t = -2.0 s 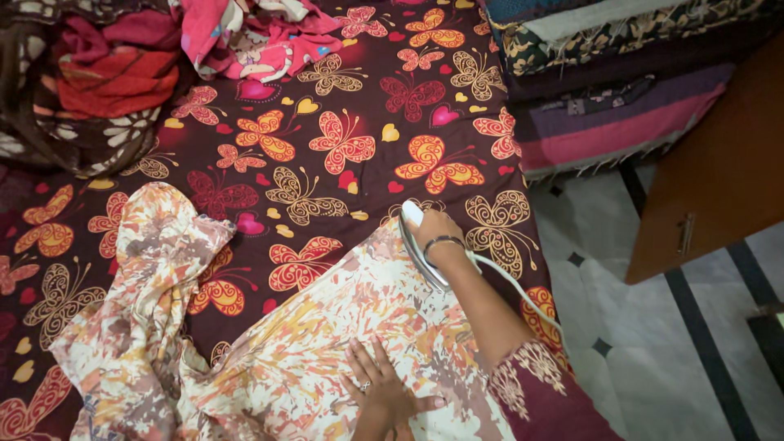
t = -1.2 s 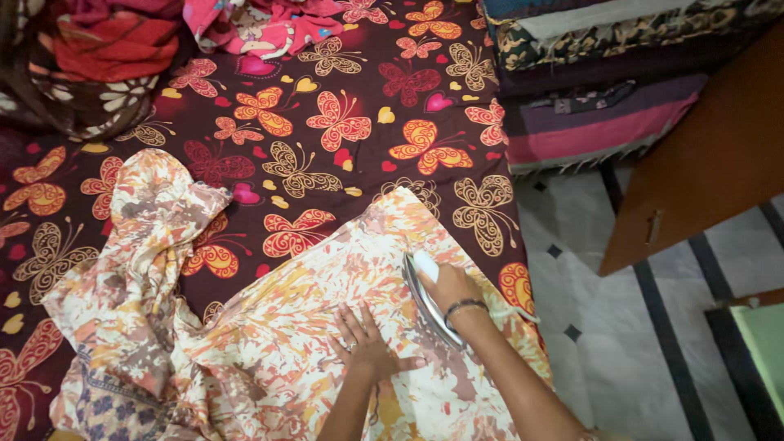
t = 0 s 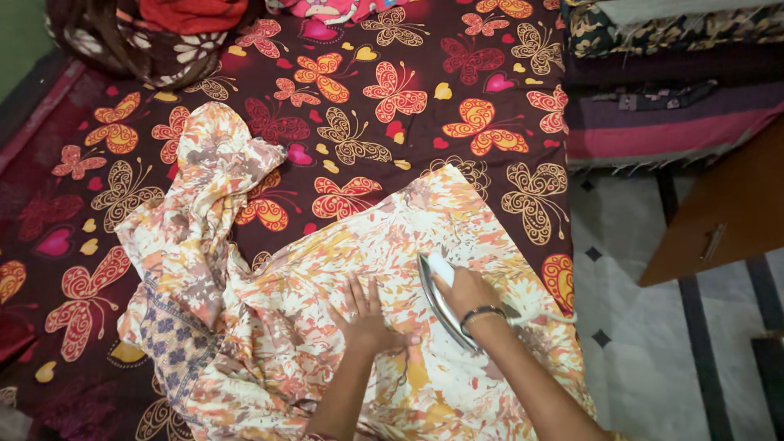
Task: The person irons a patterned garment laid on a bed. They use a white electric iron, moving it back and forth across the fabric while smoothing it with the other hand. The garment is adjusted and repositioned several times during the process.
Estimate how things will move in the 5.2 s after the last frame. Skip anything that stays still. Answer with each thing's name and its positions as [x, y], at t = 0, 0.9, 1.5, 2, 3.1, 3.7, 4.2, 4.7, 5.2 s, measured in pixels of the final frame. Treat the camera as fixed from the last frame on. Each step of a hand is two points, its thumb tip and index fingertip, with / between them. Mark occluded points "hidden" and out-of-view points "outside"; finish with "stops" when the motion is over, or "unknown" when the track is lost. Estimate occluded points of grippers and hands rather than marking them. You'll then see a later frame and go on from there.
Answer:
white electric iron: [447, 299] [423, 290] [386, 240] [404, 262] [422, 216] [467, 276] [428, 194] [498, 287] [474, 222]
left hand: [418, 345]/[364, 277] [415, 351]/[368, 276] [412, 349]/[364, 282] [414, 348]/[364, 279] [434, 308]/[392, 264] [444, 339]/[404, 264] [451, 337]/[407, 259] stops
right hand: [433, 278]/[454, 279] [408, 278]/[419, 263] [371, 222]/[389, 224] [387, 249]/[404, 248] [408, 200]/[426, 198] [457, 254]/[475, 262] [416, 174]/[432, 177] [487, 266]/[507, 272] [461, 197]/[483, 203]

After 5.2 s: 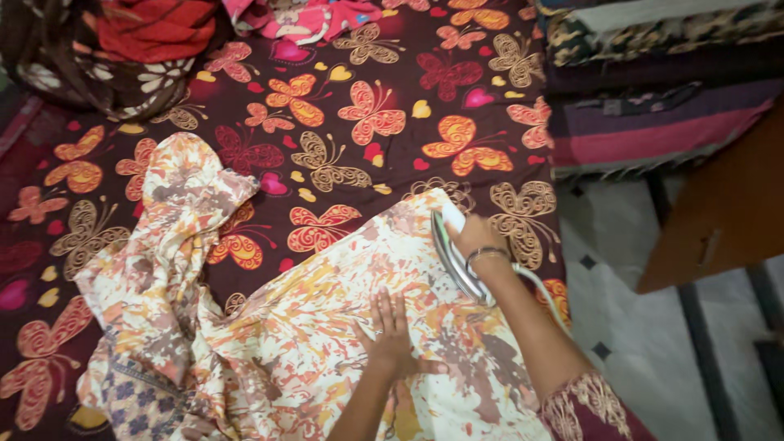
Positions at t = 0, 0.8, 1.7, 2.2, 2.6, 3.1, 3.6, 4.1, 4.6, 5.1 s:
white electric iron: [461, 250] [467, 312] [412, 226] [444, 338] [428, 314] [387, 251] [440, 360] [383, 270] [390, 274] [438, 339]
left hand: [446, 376]/[392, 294] [443, 374]/[392, 295] [443, 375]/[391, 296] [438, 381]/[385, 307] [428, 390]/[377, 318] [427, 388]/[376, 312] [424, 400]/[367, 326] [421, 404]/[370, 325] [421, 402]/[370, 322] [417, 395]/[376, 312]
right hand: [445, 225]/[469, 228] [454, 292]/[469, 289] [396, 205]/[417, 206] [430, 322]/[449, 317] [409, 293]/[433, 293] [371, 235]/[390, 234] [418, 343]/[438, 328] [363, 254]/[382, 257] [371, 259]/[385, 263] [422, 319]/[441, 313]

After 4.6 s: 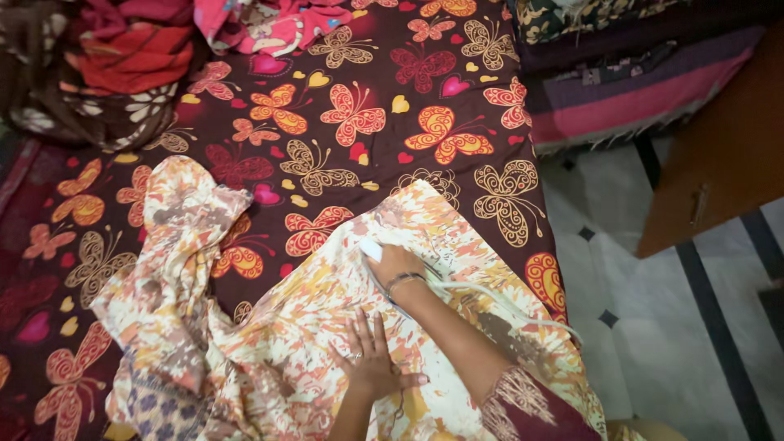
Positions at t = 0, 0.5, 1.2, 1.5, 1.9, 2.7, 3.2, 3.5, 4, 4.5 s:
white electric iron: [386, 268] [436, 323] [387, 230] [431, 283] [459, 314] [416, 231] [489, 306] [459, 253] [433, 213] [500, 318]
left hand: [428, 384]/[373, 315] [425, 379]/[377, 306] [441, 329]/[383, 284] [438, 342]/[380, 301] stops
right hand: [365, 256]/[381, 258] [418, 306]/[437, 299] [372, 218]/[387, 214] [412, 267]/[433, 267] [441, 293]/[464, 294] [399, 216]/[418, 212] [475, 285]/[495, 286] [444, 232]/[468, 234] [417, 195]/[439, 192] [487, 299]/[510, 300]

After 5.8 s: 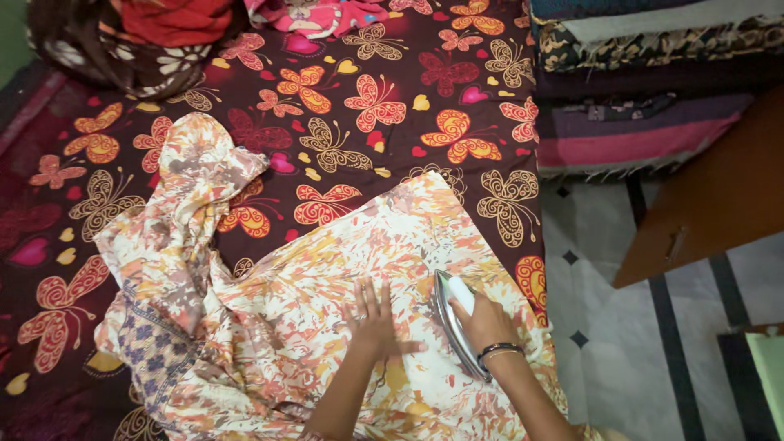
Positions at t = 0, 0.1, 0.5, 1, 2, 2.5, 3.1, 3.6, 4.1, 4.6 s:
white electric iron: [463, 321] [460, 315] [420, 236] [408, 243] [377, 225] [422, 288] [427, 255] [426, 227] [488, 307] [449, 209]
left hand: [428, 351]/[381, 282] [426, 359]/[380, 288] [427, 356]/[382, 291] [425, 357]/[381, 290] [400, 353]/[362, 289] [401, 354]/[363, 291] [439, 369]/[393, 287] [448, 357]/[395, 283] stops
right hand: [453, 301]/[469, 292] [448, 292]/[465, 290] [406, 217]/[424, 219] [394, 226]/[415, 228] [362, 210]/[379, 214] [408, 271]/[423, 264] [414, 235]/[434, 243] [413, 208]/[431, 210] [478, 279]/[494, 281] [438, 190]/[457, 196]

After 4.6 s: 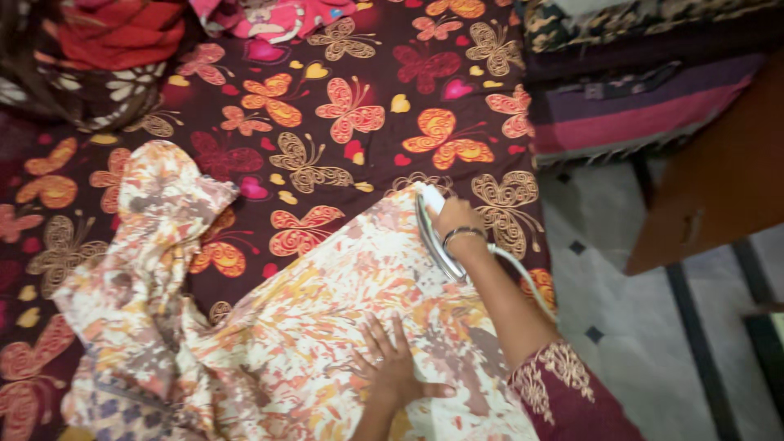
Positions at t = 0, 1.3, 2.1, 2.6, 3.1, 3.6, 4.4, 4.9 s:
white electric iron: [440, 229] [415, 253] [457, 349] [510, 318] [499, 204] [490, 196] stops
cream and orange patterned garment: [287, 352] [287, 352] [287, 352] [287, 352] [287, 352] [287, 352] [318, 385] [325, 402]
left hand: [453, 397]/[388, 316] [452, 396]/[387, 315] [453, 397]/[392, 329] [469, 411]/[439, 366] [458, 398]/[437, 364] [452, 405]/[442, 380] outside [495, 408]/[496, 405]
right hand: [426, 208]/[448, 211] [399, 232]/[420, 231] [443, 329]/[455, 310] [521, 295]/[516, 300] [526, 185]/[516, 192] [508, 225]/[526, 214] [570, 332]/[568, 324] [619, 360]/[627, 341]

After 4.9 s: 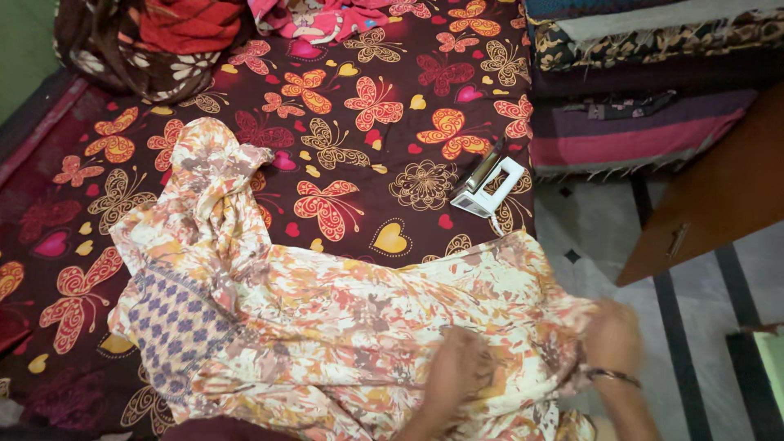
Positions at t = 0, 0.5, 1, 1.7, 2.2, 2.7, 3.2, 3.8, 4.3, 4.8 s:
white electric iron: [488, 183] [488, 183] [488, 183] [492, 175] [591, 72] [607, 165] [742, 176] [577, 275] [474, 335] [443, 248]
cream and orange patterned garment: [328, 331] [313, 304] [317, 271] [314, 276] [308, 292] [319, 308] [337, 290] [336, 289] [315, 299] [308, 283]
left hand: [472, 343]/[473, 342] [311, 254]/[313, 244] [305, 215]/[305, 215] [383, 297]/[372, 266] [365, 373]/[365, 364] [377, 329]/[376, 323] [511, 276]/[518, 265] [489, 207]/[489, 189] [345, 236]/[348, 235] [346, 226]/[347, 221]
right hand: [584, 320]/[593, 304] [431, 259]/[440, 258] [470, 217]/[477, 218] [499, 178]/[503, 182] [595, 58]/[609, 53] [610, 152]/[618, 152] [753, 179]/[765, 178] [577, 264]/[578, 257] [467, 321]/[482, 308] [435, 221]/[451, 220]

